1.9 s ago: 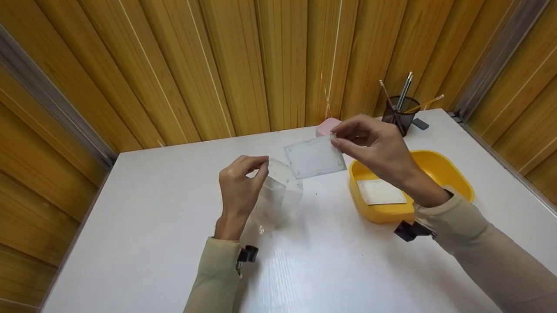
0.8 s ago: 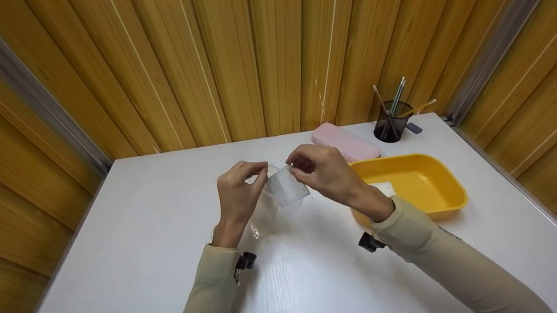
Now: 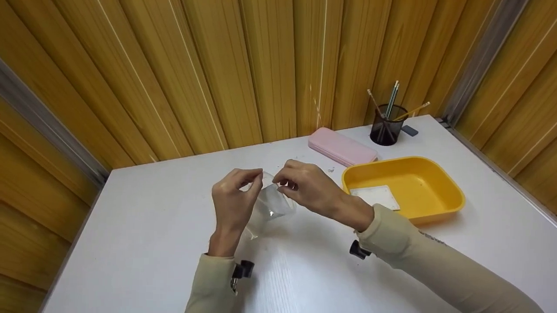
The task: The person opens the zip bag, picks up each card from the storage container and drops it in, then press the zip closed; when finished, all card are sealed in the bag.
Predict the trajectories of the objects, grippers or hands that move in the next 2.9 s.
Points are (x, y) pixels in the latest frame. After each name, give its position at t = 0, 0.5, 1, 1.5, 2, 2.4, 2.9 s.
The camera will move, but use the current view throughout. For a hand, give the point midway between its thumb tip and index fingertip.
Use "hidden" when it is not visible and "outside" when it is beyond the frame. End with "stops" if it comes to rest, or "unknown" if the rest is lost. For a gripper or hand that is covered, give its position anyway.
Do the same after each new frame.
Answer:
right hand: (281, 190) (292, 183) (354, 166) (381, 185) (386, 194) (388, 192) (392, 184)

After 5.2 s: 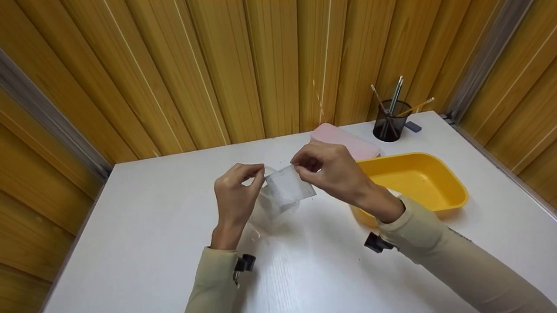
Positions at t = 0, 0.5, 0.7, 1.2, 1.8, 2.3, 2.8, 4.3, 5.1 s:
white card: (290, 185) (283, 190) (281, 192) (277, 195) (269, 203) (269, 207) (268, 206) hidden hidden
white card: (393, 194) (393, 194) (393, 194) (393, 194) (393, 194) (393, 194) (393, 194) (381, 188) (372, 165)
right hand: (300, 170) (290, 173) (287, 175) (283, 181) (282, 184) (337, 161) (377, 178) (399, 185) (401, 158)

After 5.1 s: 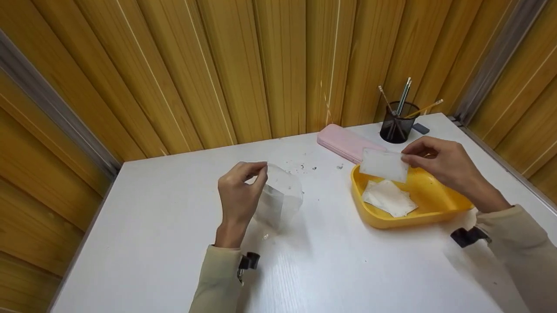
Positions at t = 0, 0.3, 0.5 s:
white card: (384, 164) (371, 155) (361, 153)
right hand: (409, 160) (398, 148) (389, 146)

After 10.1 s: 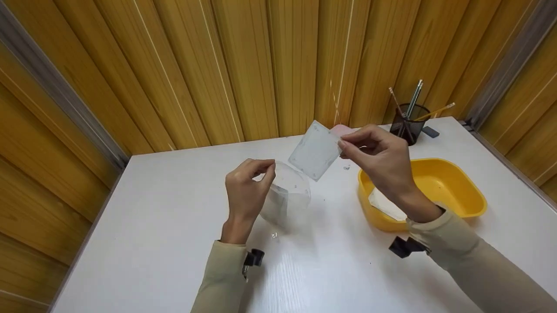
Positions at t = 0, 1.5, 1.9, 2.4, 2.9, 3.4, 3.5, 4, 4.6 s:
white card: (315, 150) (287, 184) (284, 188) (279, 198) (275, 203) hidden hidden hidden hidden
right hand: (348, 146) (303, 183) (301, 187) (306, 184) (362, 161) (397, 171) (400, 175) (410, 195) (413, 206)

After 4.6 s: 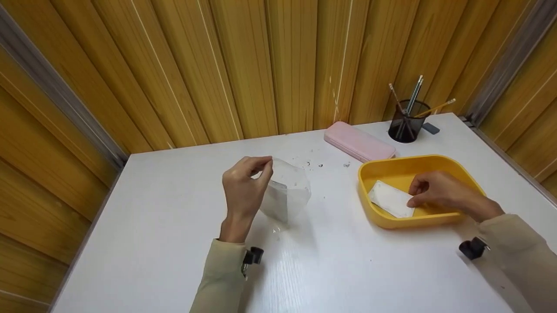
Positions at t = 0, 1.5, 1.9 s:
white card: (392, 199) (396, 169) (376, 161)
right hand: (413, 202) (418, 156) (401, 146)

